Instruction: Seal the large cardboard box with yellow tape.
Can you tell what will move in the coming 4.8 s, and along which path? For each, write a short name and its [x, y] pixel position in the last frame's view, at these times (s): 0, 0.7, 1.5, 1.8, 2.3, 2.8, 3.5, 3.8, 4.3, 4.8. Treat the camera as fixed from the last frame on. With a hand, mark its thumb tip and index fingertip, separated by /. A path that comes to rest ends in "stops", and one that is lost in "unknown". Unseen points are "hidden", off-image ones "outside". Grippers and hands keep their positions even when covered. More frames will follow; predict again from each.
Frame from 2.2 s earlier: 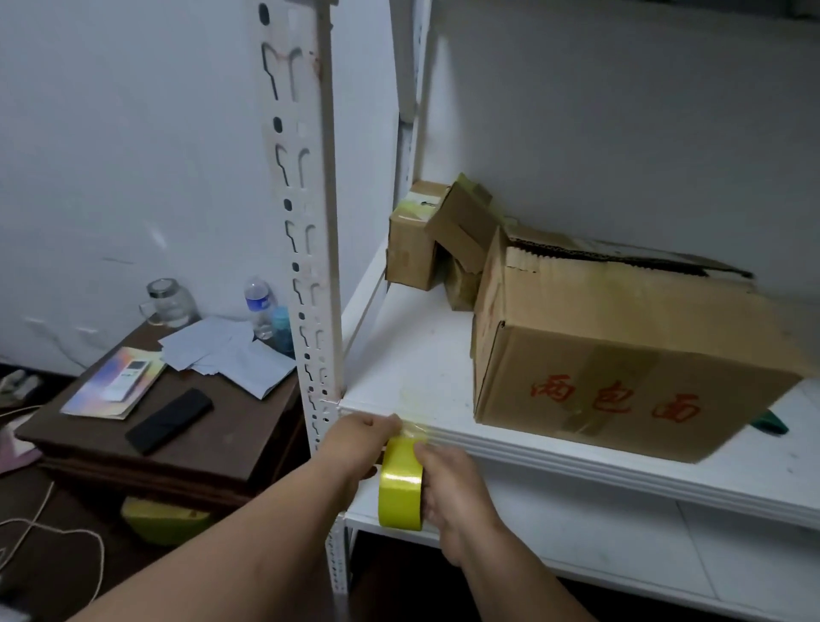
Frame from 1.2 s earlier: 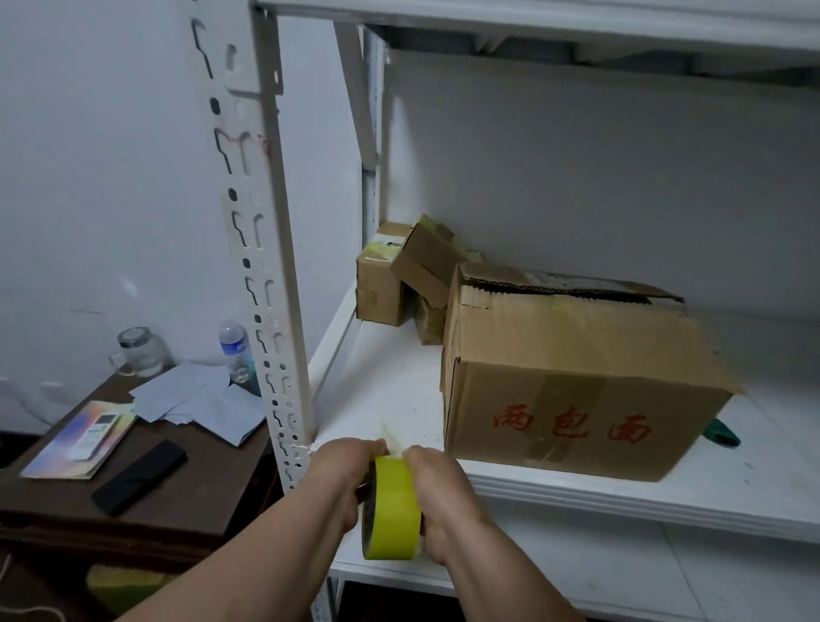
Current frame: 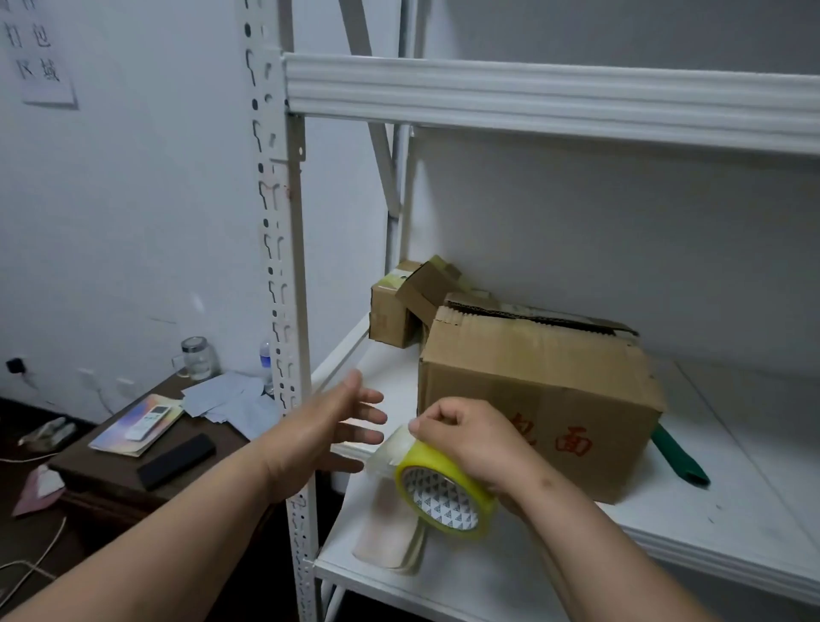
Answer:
yellow tape roll: [443, 489] [539, 463] [521, 309] [553, 311] [551, 327] [552, 326] [548, 330] stops
left hand: [367, 360]/[386, 400] [442, 400]/[441, 400] [431, 287]/[434, 288] [420, 292]/[423, 290] [421, 321]/[424, 321] [436, 323]/[428, 326] [438, 328]/[429, 338] [443, 324]/[441, 350] [438, 341]/[447, 354] [476, 335]/[469, 311]
right hand: [406, 418]/[415, 435] [481, 391]/[491, 397] [503, 280]/[515, 269] [524, 271]/[527, 263] [511, 283]/[511, 288] [513, 289]/[521, 298] [505, 294]/[518, 303] [504, 296]/[513, 304] stops

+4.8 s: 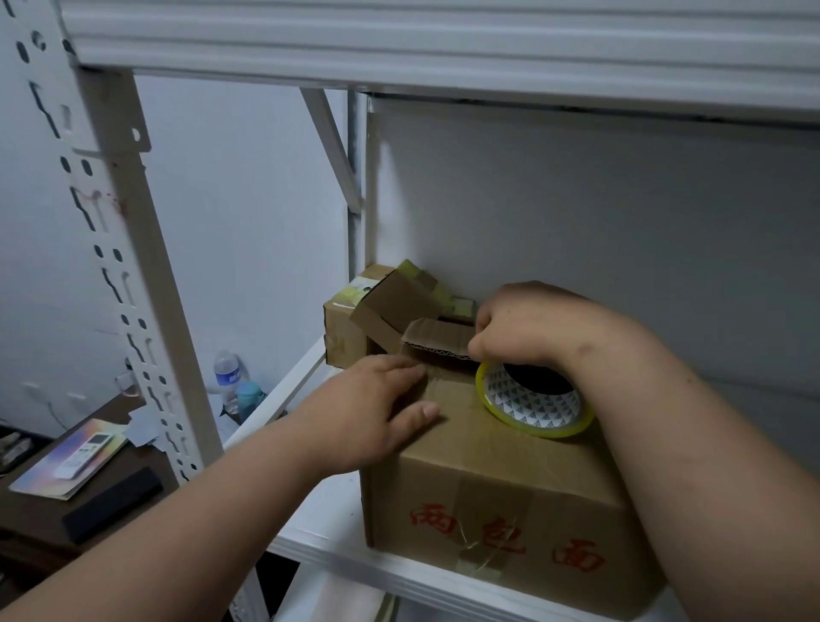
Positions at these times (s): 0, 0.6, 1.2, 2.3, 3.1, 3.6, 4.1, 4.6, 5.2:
yellow tape roll: [536, 394] [571, 394] [722, 432] [766, 509] [764, 503] [683, 498] [664, 522] stops
large cardboard box with red characters: [506, 468] [506, 468] [506, 468] [506, 468] [508, 462] [433, 453] stops
left hand: [437, 402]/[432, 356] [483, 446]/[441, 367] [473, 477]/[436, 363] [488, 478]/[456, 380] [543, 516]/[523, 385] [544, 526]/[530, 391] [489, 454]/[456, 327] [426, 411]/[399, 345] [533, 514]/[520, 375]
right hand: [473, 344]/[483, 349] [536, 390]/[534, 350] [653, 390]/[641, 325] [740, 476]/[675, 416] [713, 471]/[672, 424] [625, 479]/[612, 410] [592, 405]/[600, 342] [500, 419]/[507, 366] [506, 421]/[516, 361]

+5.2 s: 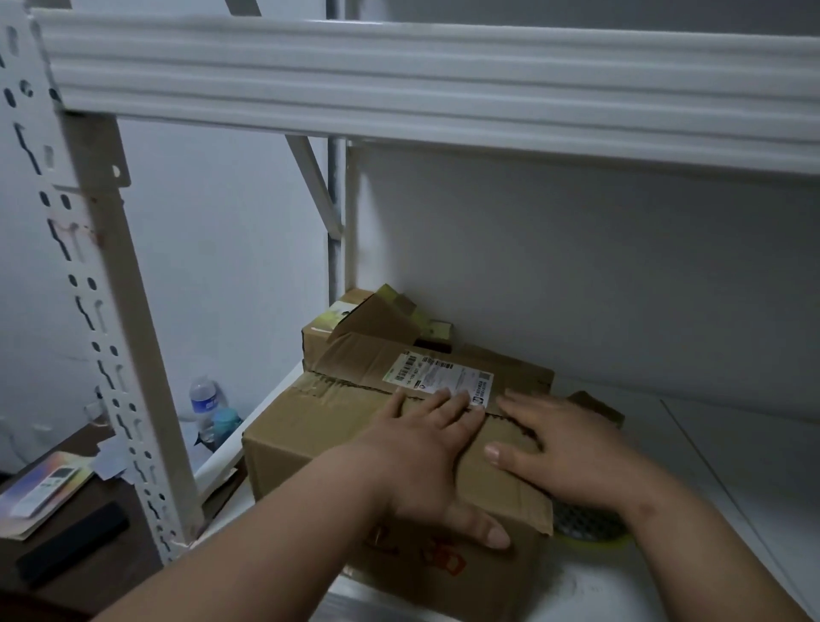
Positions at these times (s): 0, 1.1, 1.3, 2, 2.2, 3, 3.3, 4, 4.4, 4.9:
yellow tape roll: [591, 526] [591, 526] [591, 526] [591, 526] [619, 505] [648, 279] [390, 272] [428, 320] [645, 505] [630, 570]
large cardboard box with red characters: [404, 468] [404, 468] [404, 468] [404, 468] [406, 474] [447, 469] [380, 456] [358, 447] [366, 451] [365, 457]
left hand: [501, 533]/[490, 396] [363, 420]/[340, 373] [359, 418]/[342, 377] [448, 528]/[447, 394] [454, 527]/[448, 397] [435, 436]/[422, 382] [376, 336]/[343, 290] [293, 344]/[313, 311] [296, 340]/[320, 315] [277, 345]/[309, 320]
right hand: [474, 442]/[487, 383] [470, 434]/[470, 391] [469, 437]/[469, 394] [577, 434]/[590, 397] [609, 531]/[576, 451] [541, 320]/[570, 231] [388, 289]/[407, 261] [421, 251]/[448, 213] [531, 387]/[536, 350] [601, 496]/[538, 402]

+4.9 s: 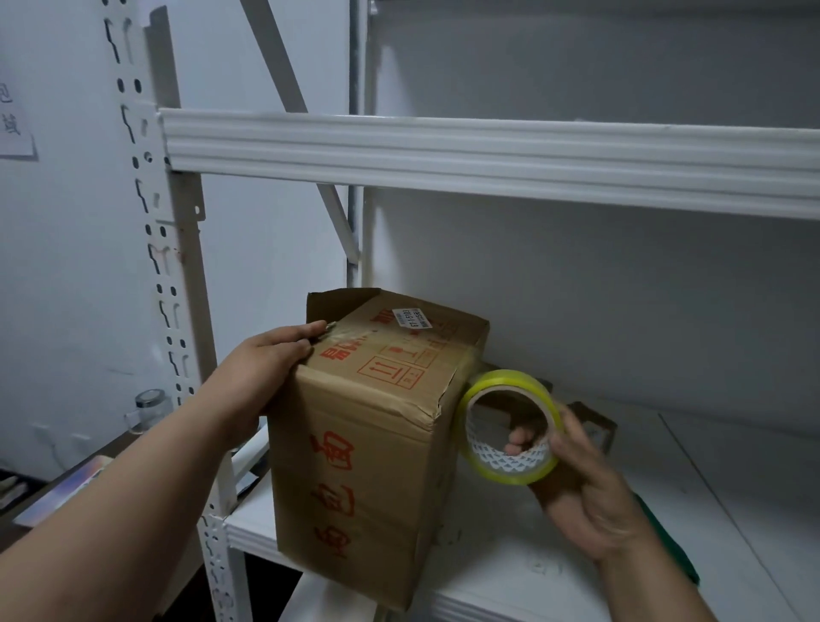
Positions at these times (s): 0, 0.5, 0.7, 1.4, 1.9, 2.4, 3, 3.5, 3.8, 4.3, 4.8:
yellow tape roll: [510, 427] [393, 294] [299, 292] [260, 333] [365, 332] [449, 351] [510, 379] [572, 449] [568, 462] [589, 457] [604, 439]
large cardboard box with red characters: [374, 442] [427, 427] [380, 433] [388, 449] [423, 461] [430, 465] [434, 467] [434, 471] [432, 471] [435, 466] [430, 463]
left hand: [306, 340]/[331, 322] [318, 378]/[336, 383] [304, 326]/[321, 336] [319, 407]/[335, 380] [342, 390]/[350, 357] [351, 389]/[360, 359] [350, 391]/[357, 359] [351, 390]/[366, 363] [392, 396]/[405, 364] [497, 445]/[470, 392] [493, 435]/[464, 378]
right hand: [548, 446]/[516, 391] [462, 302]/[491, 282] [364, 292]/[391, 265] [304, 343]/[333, 345] [405, 342]/[426, 332] [509, 379]/[494, 344] [577, 400]/[517, 357] [622, 466]/[568, 432] [600, 479]/[558, 441] [606, 487]/[569, 429] [576, 482]/[582, 455]

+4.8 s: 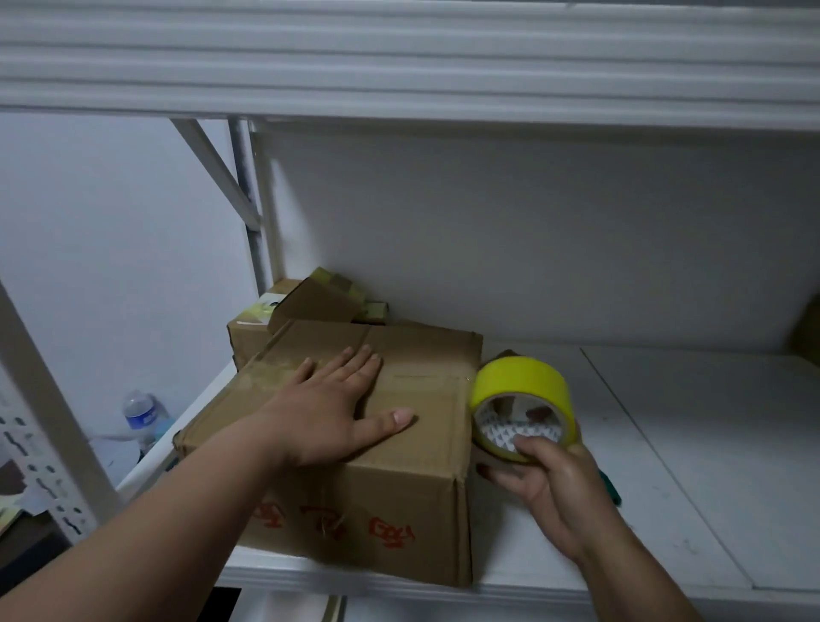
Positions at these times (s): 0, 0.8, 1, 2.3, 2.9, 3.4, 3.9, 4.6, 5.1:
yellow tape roll: [523, 410] [187, 285] [214, 270] [485, 375] [460, 396] [355, 322] [202, 370] [150, 352] [116, 368]
large cardboard box with red characters: [352, 449] [315, 451] [321, 435] [316, 421] [307, 426] [375, 450] [312, 474] [318, 481] [322, 460]
left hand: [411, 413]/[384, 349] [206, 335]/[255, 364] [219, 356]/[248, 323] [232, 361]/[260, 326] [255, 324]/[266, 294] [250, 393]/[264, 413] [223, 436]/[237, 347] [232, 425]/[255, 379] [191, 376]/[213, 355]
right hand: [506, 439]/[512, 409] [199, 299]/[231, 268] [219, 287]/[254, 265] [477, 350]/[478, 314] [458, 414]/[461, 354] [344, 319]/[355, 301] [164, 385]/[177, 310] [97, 306]/[109, 292] [241, 382]/[217, 372]

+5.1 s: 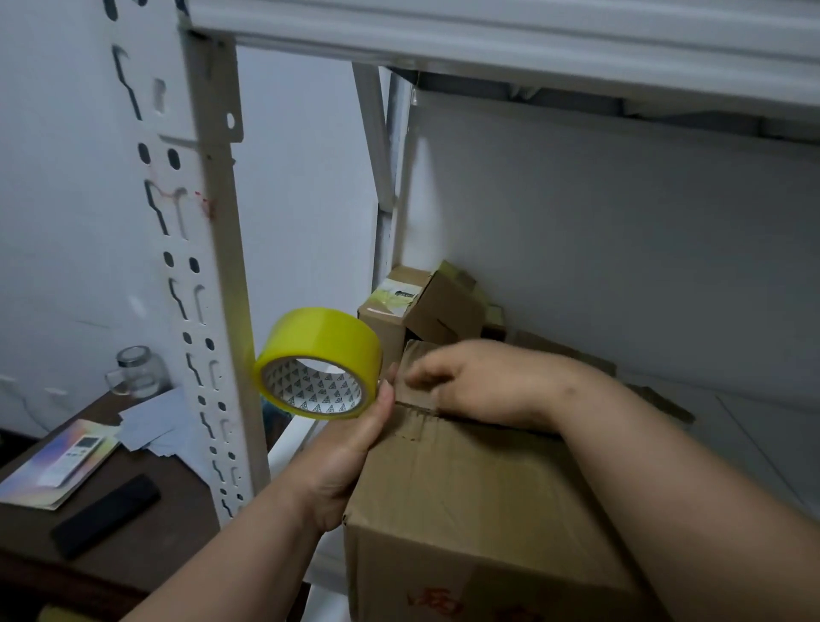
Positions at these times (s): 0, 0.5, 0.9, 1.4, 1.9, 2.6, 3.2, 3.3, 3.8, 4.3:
yellow tape roll: [318, 363] [327, 361] [412, 349] [459, 383] [655, 414] [745, 454] [763, 460] [781, 474] [756, 499] [750, 513]
large cardboard box with red characters: [487, 494] [497, 494] [508, 508] stops
left hand: [391, 385]/[416, 365] [433, 411]/[407, 343] [434, 416]/[420, 402] [457, 466]/[447, 379] [454, 475]/[412, 353] [477, 462]/[452, 353] [534, 503]/[492, 367] [532, 502]/[495, 369] [537, 504]/[489, 380] [544, 502]/[494, 381]
right hand: [429, 396]/[394, 377] [458, 420]/[403, 384] [463, 416]/[420, 378] [468, 410]/[462, 327] [641, 397]/[618, 327] [769, 440]/[703, 381] [785, 445]/[727, 385] [786, 448]/[744, 391] [763, 475]/[693, 406] [771, 505]/[710, 400]

